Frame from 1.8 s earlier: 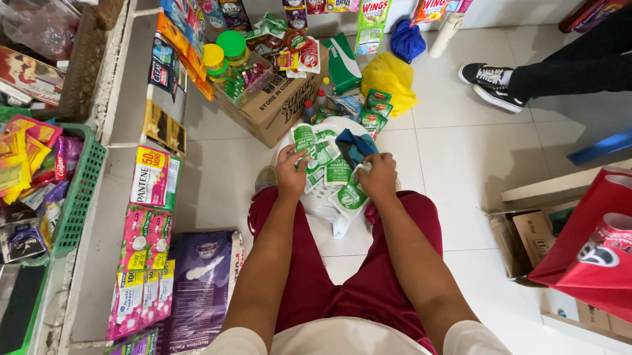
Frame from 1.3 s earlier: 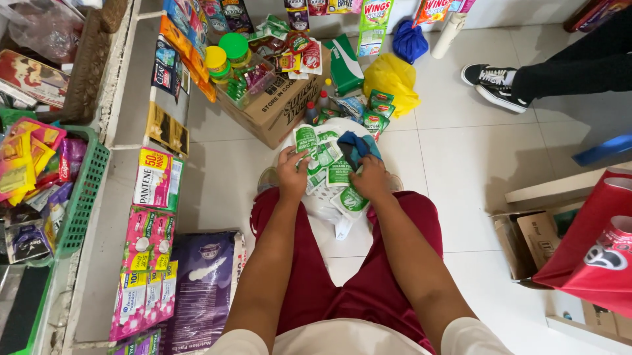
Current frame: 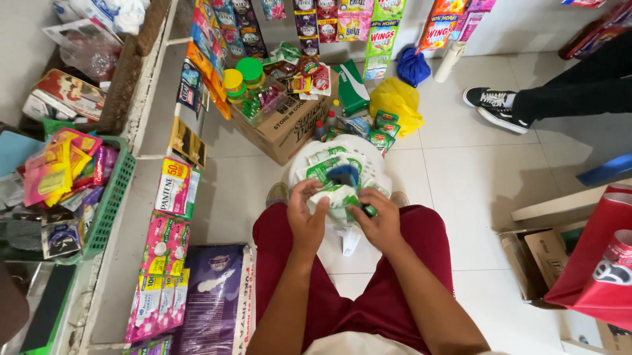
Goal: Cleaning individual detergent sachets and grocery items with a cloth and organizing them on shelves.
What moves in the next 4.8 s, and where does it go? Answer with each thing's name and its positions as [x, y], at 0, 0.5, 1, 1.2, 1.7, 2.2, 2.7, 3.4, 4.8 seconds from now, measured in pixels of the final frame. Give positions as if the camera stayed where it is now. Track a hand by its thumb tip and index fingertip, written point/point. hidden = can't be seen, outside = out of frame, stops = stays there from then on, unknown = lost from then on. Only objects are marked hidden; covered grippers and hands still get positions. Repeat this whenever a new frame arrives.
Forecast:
blue and grey cloth: [346, 177] [380, 185] [337, 185] [329, 197] [328, 204] [332, 195] [344, 189] [336, 198] [345, 200]
green and white sachet: [336, 201] [323, 195] [331, 178] [330, 182] [330, 183] [334, 182] [338, 192] [338, 184] [339, 192]
left hand: [329, 196]/[317, 179] [321, 200]/[315, 188] [322, 194]/[323, 183] [317, 196]/[313, 184] [314, 197]/[313, 181] [319, 198]/[321, 181] [330, 200]/[334, 187] [316, 194]/[328, 184] [321, 200]/[329, 186]
right hand: [348, 207]/[355, 205] [401, 177]/[394, 171] [323, 221]/[319, 206] [327, 229]/[317, 208] [320, 238]/[319, 210] [329, 226]/[326, 207] [340, 218]/[339, 200] [330, 227]/[327, 212] [344, 218]/[340, 192]

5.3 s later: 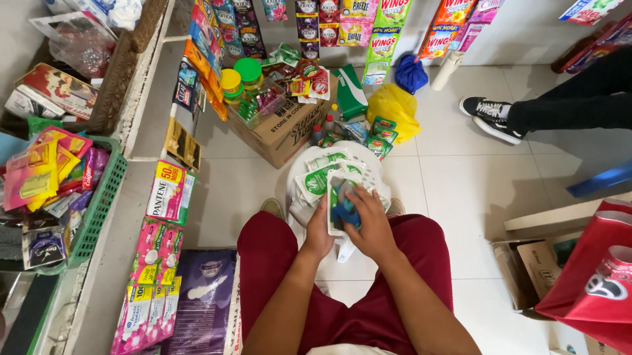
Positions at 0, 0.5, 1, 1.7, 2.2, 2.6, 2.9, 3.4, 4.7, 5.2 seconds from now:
blue and grey cloth: [345, 205] [348, 211] [355, 205] [345, 210] [341, 215] [342, 218] [343, 219] [357, 206] [344, 214] [346, 213]
left hand: [322, 198]/[335, 188] [320, 200]/[335, 190] [332, 209]/[334, 190] [319, 205]/[316, 186] [319, 205]/[318, 186] [320, 206]/[317, 188] [319, 208]/[316, 187] [346, 225]/[338, 196] [328, 213]/[322, 194] [329, 215]/[325, 195]
right hand: [344, 222]/[344, 192] [346, 225]/[347, 198] [351, 214]/[356, 189] [344, 227]/[343, 203] [338, 231]/[340, 216] [341, 230]/[341, 217] [338, 234]/[341, 217] [351, 220]/[353, 192] [339, 242]/[338, 209] [344, 238]/[343, 205]

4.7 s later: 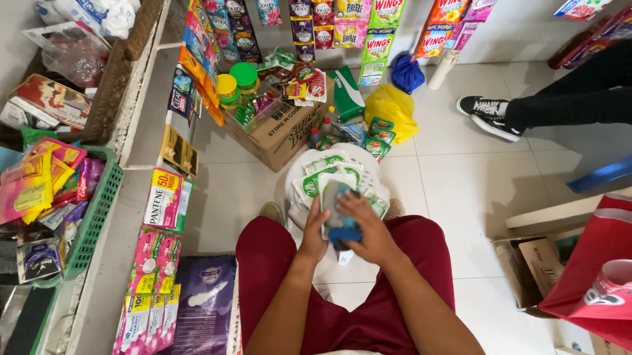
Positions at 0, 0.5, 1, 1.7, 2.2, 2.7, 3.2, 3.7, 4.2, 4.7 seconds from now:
blue and grey cloth: [341, 212] [343, 211] [351, 209] [335, 220] [335, 220] [336, 218] [337, 221] [349, 234] [381, 242] [409, 246]
green and white sachet: [332, 195] [333, 198] [338, 208] [326, 191] [331, 190] [333, 190] [335, 191] [353, 195] [389, 202] hidden
left hand: [326, 211]/[320, 192] [327, 212]/[323, 193] [334, 213]/[331, 194] [314, 203]/[313, 185] [319, 205]/[317, 185] [325, 205]/[322, 186] [322, 205]/[325, 194] [338, 208]/[342, 203] [364, 220]/[368, 208] [397, 249]/[405, 233]
right hand: [336, 240]/[335, 207] [342, 236]/[340, 202] [345, 228]/[347, 201] [329, 246]/[325, 215] [330, 247]/[326, 214] [333, 242]/[328, 210] [333, 248]/[328, 218] [340, 251]/[338, 220] [374, 238]/[377, 209] [413, 227]/[427, 207]

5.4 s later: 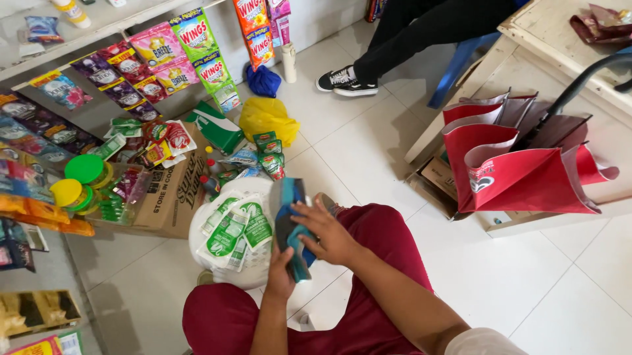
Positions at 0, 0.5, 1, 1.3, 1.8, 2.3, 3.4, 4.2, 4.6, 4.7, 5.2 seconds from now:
blue and grey cloth: [291, 229] [274, 252] [268, 255] [284, 247] [290, 228] [290, 227] [320, 213] [334, 211] [336, 212] [336, 212] [326, 218]
green and white sachet: hidden [264, 226] [261, 220] [273, 235] [296, 261] [294, 253] [300, 246] [311, 238] [315, 238] [315, 238] [306, 245]
left hand: [293, 251]/[289, 225] [263, 249]/[257, 233] [261, 246]/[255, 230] [283, 249]/[272, 231] [288, 246]/[283, 228] [287, 249]/[277, 226] [294, 255]/[285, 228] [286, 244]/[294, 233] [295, 245]/[296, 245] [297, 246]/[296, 248] [333, 268]/[292, 235]
right hand: [300, 237]/[293, 219] [292, 262]/[277, 245] [284, 275]/[274, 255] [287, 250]/[281, 236] [296, 255]/[285, 249] [296, 244]/[290, 228] [312, 218]/[318, 213] [327, 215]/[338, 207] [326, 216]/[339, 209] [327, 216]/[339, 209] [319, 224]/[329, 217]

